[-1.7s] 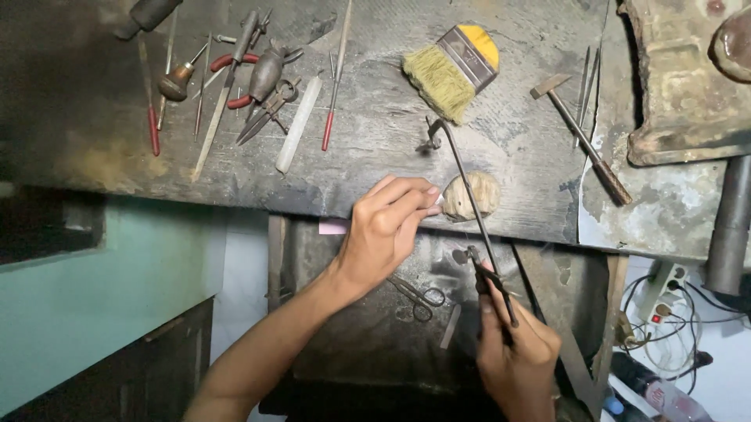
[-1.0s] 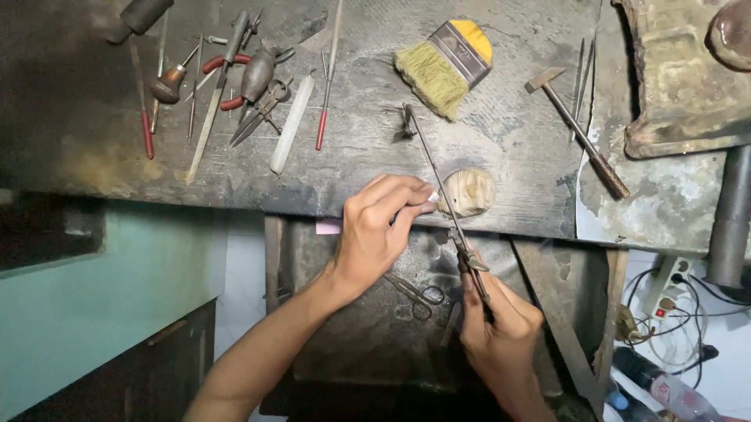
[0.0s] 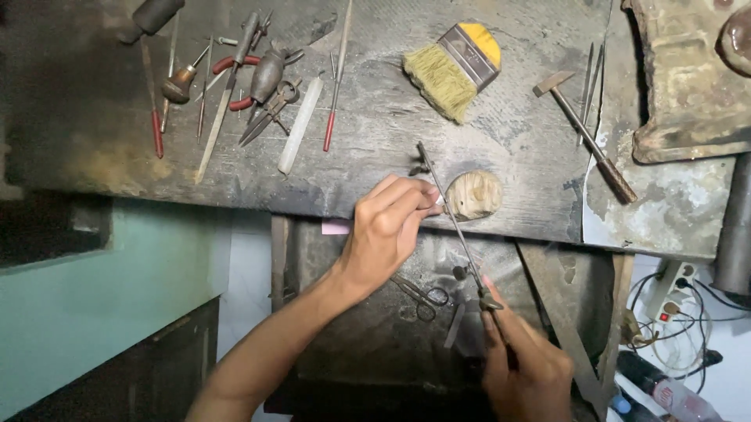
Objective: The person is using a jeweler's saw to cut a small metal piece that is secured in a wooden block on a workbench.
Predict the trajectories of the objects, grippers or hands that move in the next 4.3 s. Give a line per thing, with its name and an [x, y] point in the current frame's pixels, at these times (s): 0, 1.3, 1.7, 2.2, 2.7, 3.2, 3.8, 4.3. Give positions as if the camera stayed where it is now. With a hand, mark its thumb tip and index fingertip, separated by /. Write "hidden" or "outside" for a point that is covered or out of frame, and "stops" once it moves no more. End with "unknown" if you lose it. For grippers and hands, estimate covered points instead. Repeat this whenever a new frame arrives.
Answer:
jeweler's saw: [472, 258] [464, 240] [460, 227] [456, 223] [464, 244] [452, 216] [464, 245] [486, 223]
right hand: [486, 310]/[482, 281] [483, 304]/[481, 274] [480, 287]/[478, 266] [474, 285]/[471, 261] [479, 301]/[474, 277] [472, 284]/[465, 257] [481, 304]/[478, 276] [484, 295]/[488, 266]

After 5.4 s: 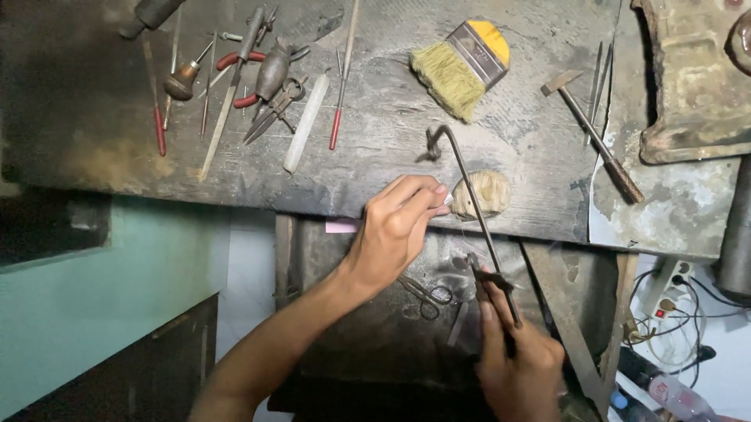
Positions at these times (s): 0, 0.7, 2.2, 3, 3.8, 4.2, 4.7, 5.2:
jeweler's saw: [482, 234] [485, 247] [474, 220] [476, 226] [466, 210] [469, 218] [486, 253] [479, 234]
right hand: [484, 305]/[490, 279] [488, 313]/[491, 284] [477, 286]/[480, 259] [478, 295]/[483, 269] [474, 283]/[475, 254] [478, 287]/[475, 266] [491, 316]/[488, 293] [486, 299]/[484, 278]

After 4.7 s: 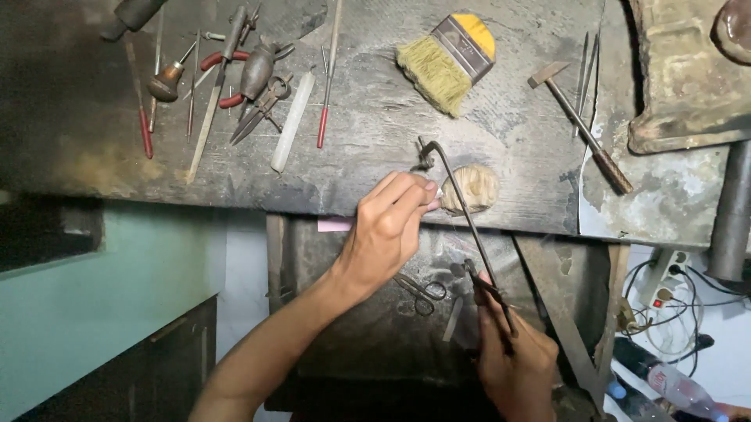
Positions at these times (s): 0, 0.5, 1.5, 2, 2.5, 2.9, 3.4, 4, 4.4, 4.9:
jeweler's saw: [478, 249] [470, 229] [451, 221] [460, 234] [466, 243] [472, 247] [456, 232] [458, 237] [455, 227] [460, 243]
right hand: [484, 311]/[481, 289] [478, 294]/[476, 274] [473, 283]/[470, 253] [483, 294]/[478, 262] [487, 297]/[481, 271] [492, 301]/[487, 277] [479, 283]/[475, 256] [474, 285]/[476, 261] [474, 278]/[471, 252] [479, 288]/[479, 262]

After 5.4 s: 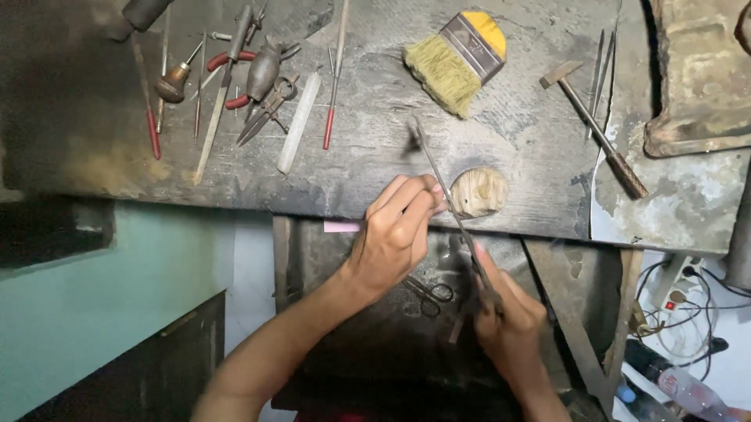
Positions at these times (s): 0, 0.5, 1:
jeweler's saw: [464, 232] [483, 250] [539, 222]
left hand: [433, 194]/[435, 211] [436, 197]/[433, 206] [442, 201]/[439, 188]
right hand: [482, 282]/[481, 252] [495, 302]/[496, 286] [521, 277]/[530, 260]

